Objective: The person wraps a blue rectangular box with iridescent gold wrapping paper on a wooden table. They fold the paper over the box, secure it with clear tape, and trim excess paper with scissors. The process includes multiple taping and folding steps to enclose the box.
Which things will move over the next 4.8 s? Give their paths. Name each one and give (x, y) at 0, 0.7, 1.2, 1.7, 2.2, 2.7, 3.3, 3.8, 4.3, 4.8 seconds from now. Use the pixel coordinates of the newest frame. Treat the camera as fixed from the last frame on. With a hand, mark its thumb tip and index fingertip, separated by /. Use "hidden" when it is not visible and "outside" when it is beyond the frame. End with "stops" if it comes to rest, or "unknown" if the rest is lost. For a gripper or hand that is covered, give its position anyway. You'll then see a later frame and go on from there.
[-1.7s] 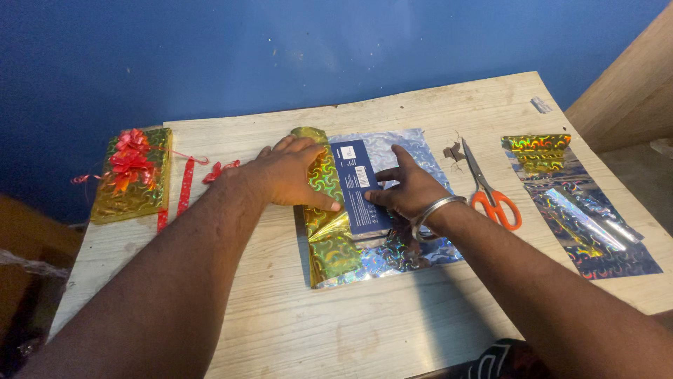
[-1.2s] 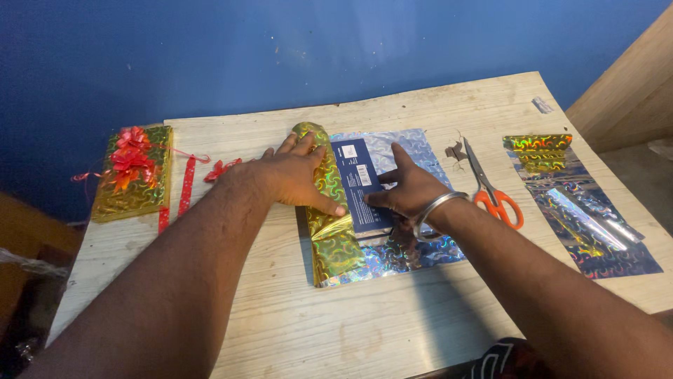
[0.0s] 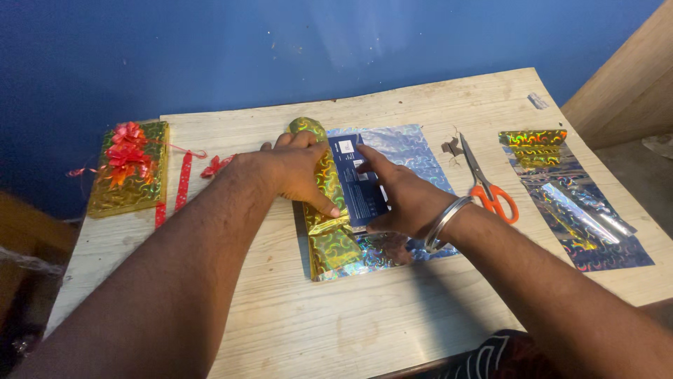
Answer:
right hand: (373, 230)/(356, 140) (404, 230)/(363, 153) (397, 232)/(355, 154) (362, 171)/(361, 174) (351, 195)/(354, 190) (350, 198)/(353, 196) (349, 201)/(357, 199) (352, 203)/(365, 200) (349, 197)/(365, 196) (345, 207)/(373, 188)

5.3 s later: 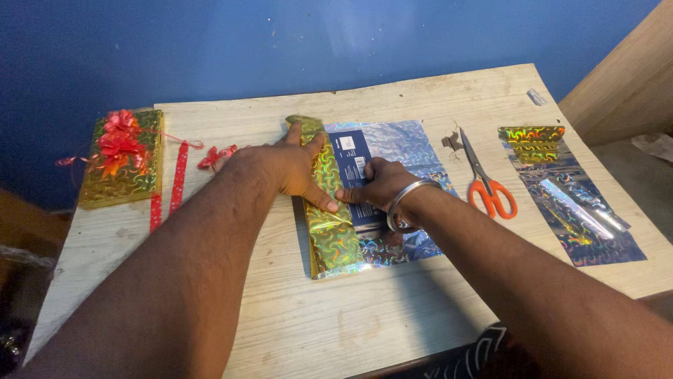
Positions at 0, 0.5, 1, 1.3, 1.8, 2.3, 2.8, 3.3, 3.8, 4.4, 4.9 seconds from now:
roll of clear tape: hidden hidden (241, 183) (268, 163) (325, 122) (335, 141) (360, 129) (358, 143) (346, 144) (351, 148) (355, 146)
small red ribbon bow: (217, 158) (217, 158) (242, 159) (259, 159) (292, 160) (329, 198) (333, 176) (257, 125) (203, 155) (197, 145) (197, 145)
left hand: (337, 215)/(319, 132) (330, 210)/(314, 126) (269, 163)/(252, 143) (250, 203)/(254, 167) (322, 135)/(328, 115) (320, 145)/(334, 131) (335, 209)/(323, 165) (251, 137)/(233, 121) (188, 140)/(176, 129) (347, 134)/(343, 137) (346, 128)/(348, 138)
right hand: (333, 197)/(364, 184) (343, 172)/(352, 180) (357, 157)/(367, 166) (348, 163)/(357, 169) (345, 146)/(341, 120) (336, 152)/(337, 127) (383, 123)/(375, 116) (377, 131)/(368, 122) (368, 132)/(361, 129) (365, 143)/(352, 147) (364, 149)/(346, 146)

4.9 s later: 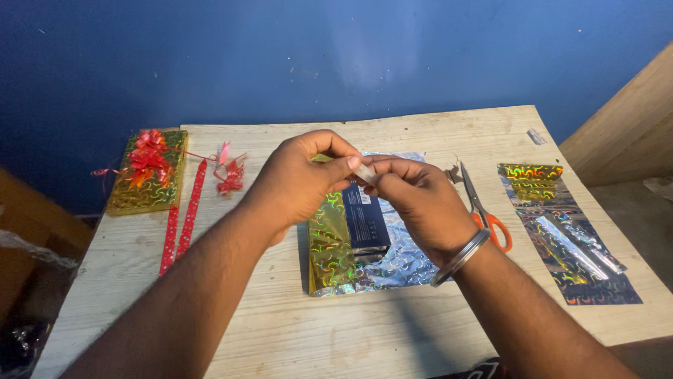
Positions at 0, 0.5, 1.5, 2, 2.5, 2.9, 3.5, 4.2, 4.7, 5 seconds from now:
roll of clear tape: (365, 174) (372, 167) (370, 154) (378, 160) (383, 155) (383, 144) (389, 150) (402, 143) (399, 141) (388, 142)
left hand: (358, 158)/(359, 166) (367, 157)/(363, 155) (373, 135)/(378, 138) (370, 161)/(368, 181) (374, 160)/(376, 176) (367, 165)/(383, 147) (366, 144)/(367, 144) (355, 128)/(359, 135) (361, 125)/(367, 138) (358, 128)/(360, 137)
right hand: (374, 178)/(357, 173) (381, 167)/(362, 165) (380, 163)/(378, 158) (388, 163)/(383, 155) (401, 154)/(390, 150) (404, 147)/(397, 142) (387, 159)/(395, 150) (431, 140)/(420, 136) (439, 145)/(422, 146) (462, 221)/(469, 218)

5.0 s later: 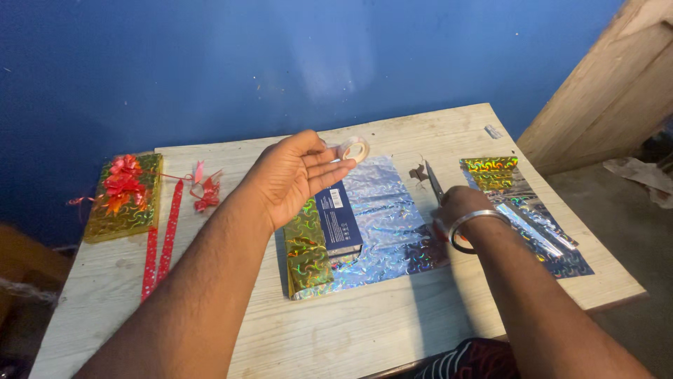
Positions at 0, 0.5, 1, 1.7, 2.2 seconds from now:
roll of clear tape: (353, 151) (352, 147) (335, 135) (339, 125) (329, 126)
orange-handled scissors: (442, 201) (450, 204) (418, 151) (372, 168) (400, 129)
left hand: (323, 140)/(326, 148) (322, 139)/(327, 148) (305, 129)/(316, 135) (306, 125)/(315, 131) (301, 126)/(307, 135)
right hand: (436, 217)/(442, 213) (457, 226)/(456, 212) (432, 164)/(408, 171) (410, 160)/(372, 197) (424, 149)/(390, 164)

